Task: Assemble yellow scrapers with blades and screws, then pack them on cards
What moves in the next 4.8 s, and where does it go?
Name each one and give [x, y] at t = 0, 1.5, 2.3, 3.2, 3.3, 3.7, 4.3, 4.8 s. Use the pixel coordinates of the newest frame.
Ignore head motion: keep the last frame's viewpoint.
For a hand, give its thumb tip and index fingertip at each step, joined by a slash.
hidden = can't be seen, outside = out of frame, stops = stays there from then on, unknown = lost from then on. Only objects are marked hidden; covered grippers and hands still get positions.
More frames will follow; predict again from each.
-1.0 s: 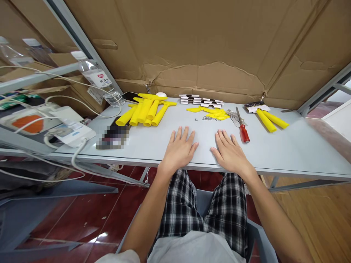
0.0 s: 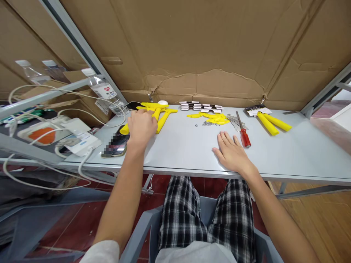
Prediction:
yellow scraper handle: [156, 114] [212, 143] [210, 146] stops
metal scraper blade: hidden hidden hidden [232, 118] [232, 118] [215, 118] [212, 123] [211, 122]
red-handled screwdriver: [243, 131] [243, 131] [244, 129] [250, 125] stops
left hand: [153, 116]/[152, 114] [214, 146]/[211, 139] [192, 142]/[191, 133] [194, 129]/[190, 132] [196, 124]/[193, 125] [200, 124]/[207, 117] [201, 123]/[204, 121] [200, 124]/[203, 121]
right hand: [214, 148]/[218, 135] [219, 147]/[218, 137] [249, 135]/[247, 132] [238, 120]/[237, 121] [238, 120]/[237, 120] [220, 123]/[219, 120] [216, 129]/[215, 123] [218, 128]/[218, 122]

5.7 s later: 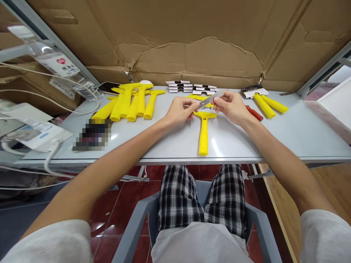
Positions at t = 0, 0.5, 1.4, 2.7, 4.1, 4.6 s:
metal scraper blade: [206, 102] [212, 101] [203, 109] stops
left hand: [204, 103]/[196, 111] [194, 101]/[197, 87] [195, 109]/[196, 108] [195, 115]/[198, 115] [195, 114]/[198, 113] [194, 114]/[198, 112]
right hand: [212, 101]/[215, 100] [206, 101]/[208, 100] [211, 115]/[213, 112] [214, 118]/[211, 117] [215, 115]/[210, 112] [215, 115]/[210, 111]

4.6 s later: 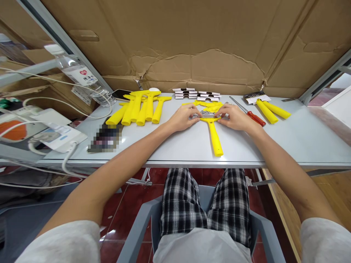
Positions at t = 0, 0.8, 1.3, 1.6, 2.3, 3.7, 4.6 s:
yellow blade cover plate: hidden [193, 104] [190, 107] [189, 104] [202, 99] [209, 111] [209, 112]
left hand: [199, 119]/[202, 117] [184, 108]/[189, 104] [183, 108]/[187, 104] [182, 106]/[188, 99] [206, 108]/[201, 87] [199, 114]/[201, 111] [199, 115]/[201, 112]
right hand: [218, 120]/[214, 117] [229, 111]/[222, 105] [227, 111]/[220, 105] [227, 111]/[220, 106] [204, 115]/[206, 106] [219, 113]/[216, 110] [219, 114]/[215, 111]

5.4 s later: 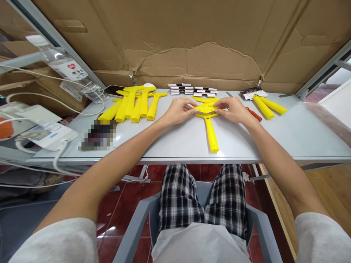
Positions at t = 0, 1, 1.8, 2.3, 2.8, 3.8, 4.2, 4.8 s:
left hand: [197, 111]/[198, 108] [196, 113]/[199, 110] [196, 114]/[199, 113] [197, 116]/[199, 111] [197, 115]/[198, 112] [197, 115]/[199, 114] stops
right hand: [216, 111]/[212, 107] [217, 111]/[213, 108] [213, 113]/[212, 111] [214, 120]/[209, 111] [215, 117]/[210, 111] stops

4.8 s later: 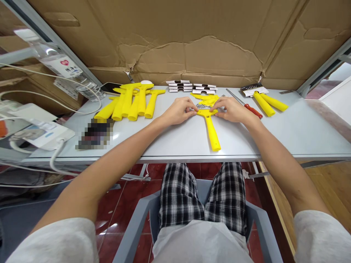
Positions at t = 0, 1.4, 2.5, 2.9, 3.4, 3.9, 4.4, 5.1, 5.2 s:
left hand: [195, 113]/[199, 112] [192, 109]/[193, 110] [190, 135]/[186, 125] [190, 134]/[185, 122] stops
right hand: [215, 114]/[209, 112] [217, 120]/[215, 105] [220, 136]/[220, 123] [220, 134]/[222, 121] [219, 131]/[222, 118] [217, 132]/[222, 118] [217, 132]/[222, 118] [218, 133]/[222, 120] [219, 130]/[220, 119]

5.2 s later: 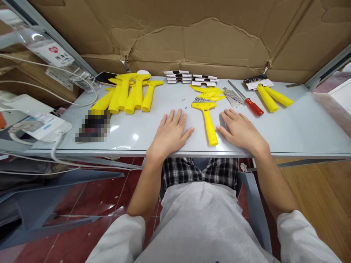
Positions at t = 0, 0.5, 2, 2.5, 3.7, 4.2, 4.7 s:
small metal screw: hidden hidden [195, 96] [199, 104] [197, 103] [197, 101] hidden
left hand: [190, 128]/[186, 116] [192, 93]/[197, 92] [193, 96]/[195, 99] [196, 104]/[199, 105] [189, 101]/[197, 104] [188, 101]/[197, 101] [189, 99]/[193, 98]
right hand: [219, 125]/[221, 114] [215, 87]/[209, 86] [215, 90]/[211, 90] [212, 90]/[210, 91] [214, 91]/[209, 91] [214, 90]/[209, 91] [217, 93]/[213, 85]

